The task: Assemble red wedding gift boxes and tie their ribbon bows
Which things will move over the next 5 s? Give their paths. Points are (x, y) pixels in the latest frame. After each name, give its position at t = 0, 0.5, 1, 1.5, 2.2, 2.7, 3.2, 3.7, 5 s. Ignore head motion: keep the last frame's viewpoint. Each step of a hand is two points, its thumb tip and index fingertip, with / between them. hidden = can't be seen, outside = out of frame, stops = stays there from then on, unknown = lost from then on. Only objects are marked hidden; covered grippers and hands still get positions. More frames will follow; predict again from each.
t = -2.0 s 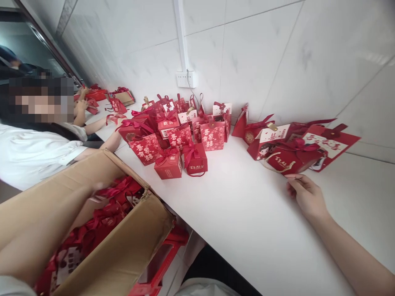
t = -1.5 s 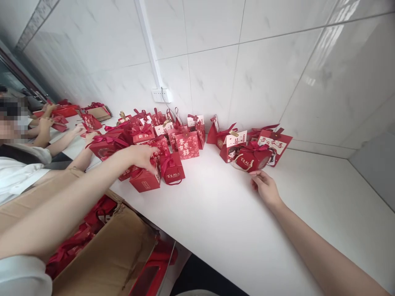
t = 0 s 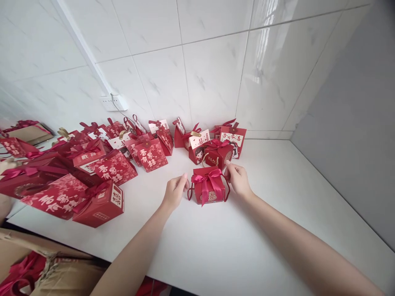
red gift box with bow, rope handles and round gold emblem: (209, 186) (208, 186) (206, 183) (206, 181) (205, 181) (202, 172) (204, 173) (207, 173) (191, 166)
left hand: (187, 175)/(188, 189) (201, 173)/(192, 187) (196, 172)/(190, 183) (196, 171)/(191, 181) (186, 166)/(189, 178) (198, 189)/(191, 159) (190, 179)/(190, 158) (193, 180)/(192, 159) (190, 177)/(178, 155)
right hand: (227, 160)/(227, 176) (214, 166)/(226, 184) (215, 166)/(223, 178) (214, 167)/(223, 178) (222, 161)/(221, 175) (220, 170)/(214, 167) (212, 176)/(216, 171) (211, 177)/(215, 169) (212, 181)/(212, 170)

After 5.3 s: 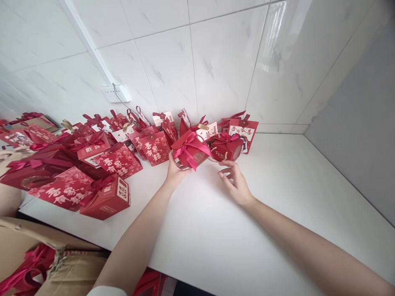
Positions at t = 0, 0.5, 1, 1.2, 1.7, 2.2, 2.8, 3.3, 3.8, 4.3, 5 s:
red gift box with bow, rope handles and round gold emblem: (191, 150) (206, 172) (213, 168) (212, 166) (207, 162) (206, 159) (207, 157) (214, 164) (218, 163) (220, 162) (215, 165)
left hand: (195, 169)/(179, 147) (198, 189)/(202, 164) (202, 172)/(205, 164) (201, 169)/(205, 167) (194, 161)/(205, 167) (199, 167)/(206, 168) (199, 165)/(200, 159) (203, 170)/(204, 157) (207, 173)/(205, 156) (206, 177)/(204, 155) (205, 175)/(201, 156)
right hand: (221, 174)/(222, 164) (213, 188)/(224, 154) (223, 171)/(219, 158) (223, 171)/(219, 158) (221, 173)/(221, 156) (221, 171)/(222, 156) (220, 172)/(218, 158) (229, 166)/(221, 156) (229, 166)/(220, 158) (231, 165)/(221, 158) (223, 172)/(220, 155)

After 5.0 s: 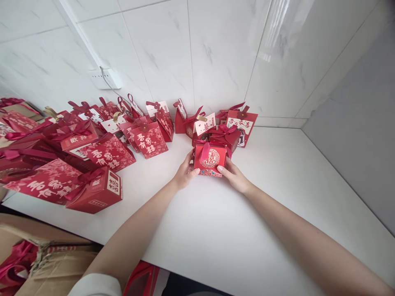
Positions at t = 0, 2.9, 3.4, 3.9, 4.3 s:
red gift box with bow, rope handles and round gold emblem: (210, 159) (254, 126) (230, 120) (257, 126) (254, 127)
right hand: (218, 166)/(216, 149) (283, 127)/(261, 95) (259, 135)/(277, 92) (271, 139)/(291, 93) (274, 136)/(286, 98)

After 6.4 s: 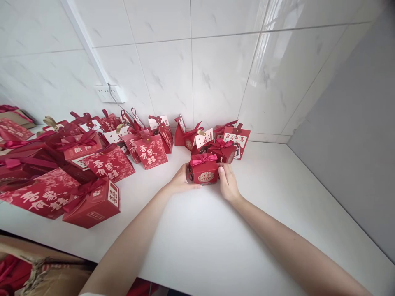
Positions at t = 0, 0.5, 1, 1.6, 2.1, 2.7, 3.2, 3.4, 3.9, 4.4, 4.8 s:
red gift box with bow, rope handles and round gold emblem: (204, 169) (200, 172) (202, 171) (203, 169) (198, 172) (201, 177) (200, 165) (200, 165) (199, 168) (198, 178) (202, 172)
left hand: (199, 187)/(195, 163) (193, 185)/(192, 164) (193, 169)/(195, 167) (194, 169)/(197, 166) (183, 163)/(187, 162) (182, 171)/(181, 173) (159, 155)/(158, 158) (158, 155)/(156, 158) (153, 152)/(153, 157) (182, 173)/(181, 156) (196, 178)/(197, 164)
right hand: (222, 167)/(216, 164) (215, 174)/(211, 167) (213, 172)/(209, 160) (210, 174)/(215, 158) (214, 171)/(216, 170) (224, 159)/(226, 160) (248, 148)/(249, 149) (249, 149)/(250, 150) (253, 143)/(250, 146) (229, 171)/(226, 155) (207, 191)/(207, 163)

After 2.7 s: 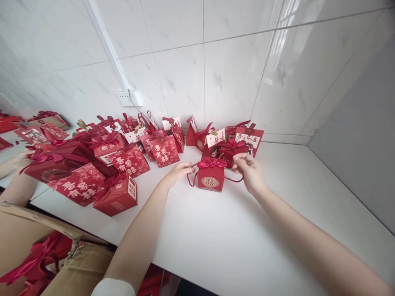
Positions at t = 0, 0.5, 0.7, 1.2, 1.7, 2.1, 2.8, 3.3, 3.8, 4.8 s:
red gift box with bow, rope handles and round gold emblem: (211, 175) (210, 163) (211, 164) (210, 166) (209, 175) (213, 170) (227, 176) (204, 170) (205, 174) (222, 205)
left hand: (194, 169)/(192, 170) (172, 153)/(171, 156) (171, 153)/(169, 156) (167, 150)/(167, 154) (193, 170)/(192, 154) (206, 176)/(208, 163) (209, 185)/(210, 156) (194, 165)/(189, 156) (195, 170)/(198, 155) (233, 225)/(228, 187)
right hand: (235, 158)/(236, 159) (260, 148)/(261, 148) (262, 149)/(263, 149) (266, 142)/(262, 145) (240, 169)/(237, 154) (218, 189)/(218, 162) (243, 165)/(229, 152) (223, 173)/(221, 177) (223, 174)/(224, 159) (228, 171)/(225, 172)

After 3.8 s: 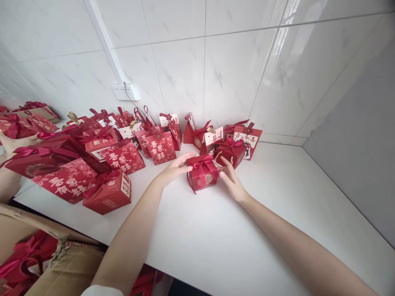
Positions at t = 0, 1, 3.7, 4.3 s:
red gift box with bow, rope handles and round gold emblem: (202, 173) (219, 205) hidden hidden
red gift box with bow and white character panel: (109, 192) (109, 192) (109, 192) (145, 218)
left hand: (192, 168)/(195, 153) (230, 225)/(226, 186) (15, 201)/(14, 204) (118, 211)/(107, 231)
right hand: (220, 173)/(221, 158) (225, 170)/(223, 171) (223, 179)/(222, 180) (221, 177)/(220, 179)

